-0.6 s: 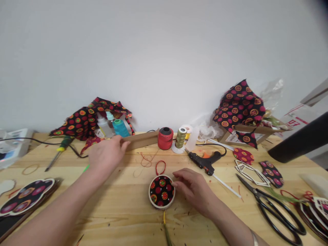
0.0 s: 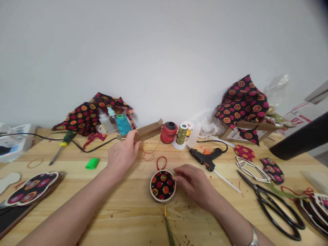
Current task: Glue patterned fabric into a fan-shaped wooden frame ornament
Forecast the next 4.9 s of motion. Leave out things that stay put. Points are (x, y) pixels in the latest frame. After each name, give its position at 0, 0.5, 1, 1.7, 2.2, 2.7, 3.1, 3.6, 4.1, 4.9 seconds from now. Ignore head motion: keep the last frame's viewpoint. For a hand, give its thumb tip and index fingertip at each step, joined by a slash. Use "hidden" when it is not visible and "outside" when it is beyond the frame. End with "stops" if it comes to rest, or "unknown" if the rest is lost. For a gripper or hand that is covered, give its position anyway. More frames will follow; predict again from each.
scrap of red thread: (148, 154) (152, 153) (154, 142) stops
left hand: (138, 140)/(136, 132) (151, 154)/(149, 148) (137, 136)/(136, 143) (159, 194)/(155, 166) (159, 195)/(155, 168) (159, 195)/(155, 169) (160, 199)/(154, 170) (159, 198)/(155, 170) (159, 198)/(156, 169) (149, 185)/(155, 169)
right hand: (174, 177)/(173, 176) (175, 176)/(174, 176) (177, 175)/(175, 180) (167, 199)/(164, 169) (168, 199)/(164, 170) (168, 200)/(165, 169) (168, 201)/(165, 170) (168, 204)/(165, 170) (168, 202)/(164, 171) (169, 200)/(164, 170)

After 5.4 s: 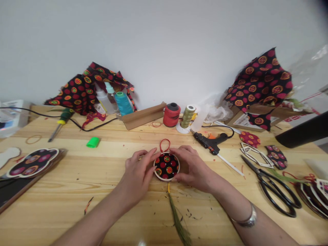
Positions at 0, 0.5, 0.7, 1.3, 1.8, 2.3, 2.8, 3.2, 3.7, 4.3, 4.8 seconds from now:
left hand: (152, 165)/(159, 149) (152, 165)/(159, 148) (152, 164)/(160, 148) (152, 163)/(153, 145) (153, 164)/(159, 144) (151, 164)/(156, 144) (147, 157)/(144, 142) (146, 159)/(144, 141) (160, 170)/(155, 144) (164, 172)/(161, 145) (164, 173)/(162, 147)

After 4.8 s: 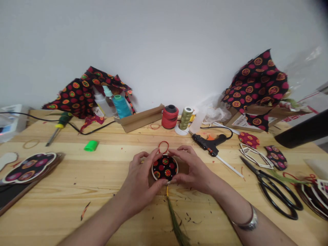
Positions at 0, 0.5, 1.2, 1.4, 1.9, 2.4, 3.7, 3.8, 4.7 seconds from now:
left hand: (162, 175)/(160, 149) (163, 177)/(159, 150) (163, 177)/(160, 150) (163, 176)/(159, 149) (145, 175)/(150, 152) (144, 177)/(152, 154) (163, 175)/(161, 145) (163, 175)/(162, 145) (164, 176)/(161, 148)

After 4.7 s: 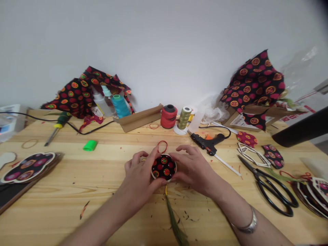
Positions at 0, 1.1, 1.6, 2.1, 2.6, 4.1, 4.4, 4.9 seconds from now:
left hand: (163, 176)/(159, 147) (164, 175)/(159, 147) (163, 176)/(159, 148) (163, 176)/(160, 150) (163, 175)/(160, 151) (163, 199)/(169, 187) stops
right hand: (171, 176)/(166, 156) (180, 188)/(167, 173) (184, 186)/(171, 172) (184, 185)/(171, 169) (184, 184)/(172, 169) (173, 158)/(156, 151) stops

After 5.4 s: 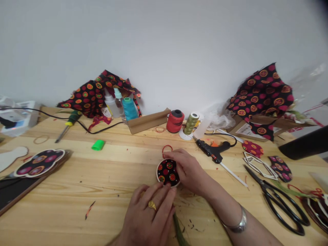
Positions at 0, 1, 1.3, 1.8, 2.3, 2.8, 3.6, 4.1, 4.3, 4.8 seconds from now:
left hand: (170, 204)/(176, 190) (161, 176)/(156, 149) (160, 180)/(158, 151) (159, 180)/(159, 153) (160, 180)/(159, 153) (160, 180)/(159, 153) (160, 181)/(160, 155) (159, 180)/(160, 155) (159, 180)/(160, 155) (156, 169)/(150, 148)
right hand: (179, 163)/(163, 155) (177, 183)/(177, 156) (178, 181)/(177, 154) (177, 181)/(177, 156) (177, 183)/(177, 156) (176, 184)/(176, 157) (176, 183)/(175, 157) (176, 184)/(175, 157) (176, 184)/(175, 157) (185, 167)/(185, 151)

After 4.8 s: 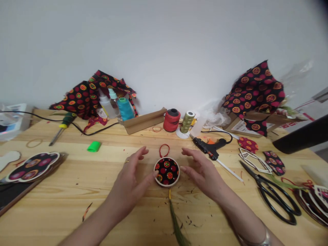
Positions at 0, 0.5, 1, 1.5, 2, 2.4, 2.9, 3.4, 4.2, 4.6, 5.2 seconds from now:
round wooden fabric ornament with tassel: (167, 172) (167, 172) (163, 170) (146, 160) (133, 151) (129, 147) stops
left hand: (153, 169)/(146, 148) (137, 184)/(140, 169) (133, 174)/(145, 169) (118, 165)/(127, 157) (102, 156)/(109, 148) (94, 152)/(102, 147) (149, 163)/(146, 169) (144, 137)/(166, 140) (152, 141)/(150, 160) (164, 153)/(160, 158) (161, 153)/(173, 183)
right hand: (181, 166)/(181, 149) (193, 177)/(189, 163) (188, 176)/(185, 161) (165, 165)/(169, 151) (149, 157)/(156, 145) (142, 156)/(151, 143) (157, 182)/(163, 193) (195, 141)/(182, 162) (181, 154)/(178, 173) (182, 152)/(179, 170) (161, 175)/(161, 157)

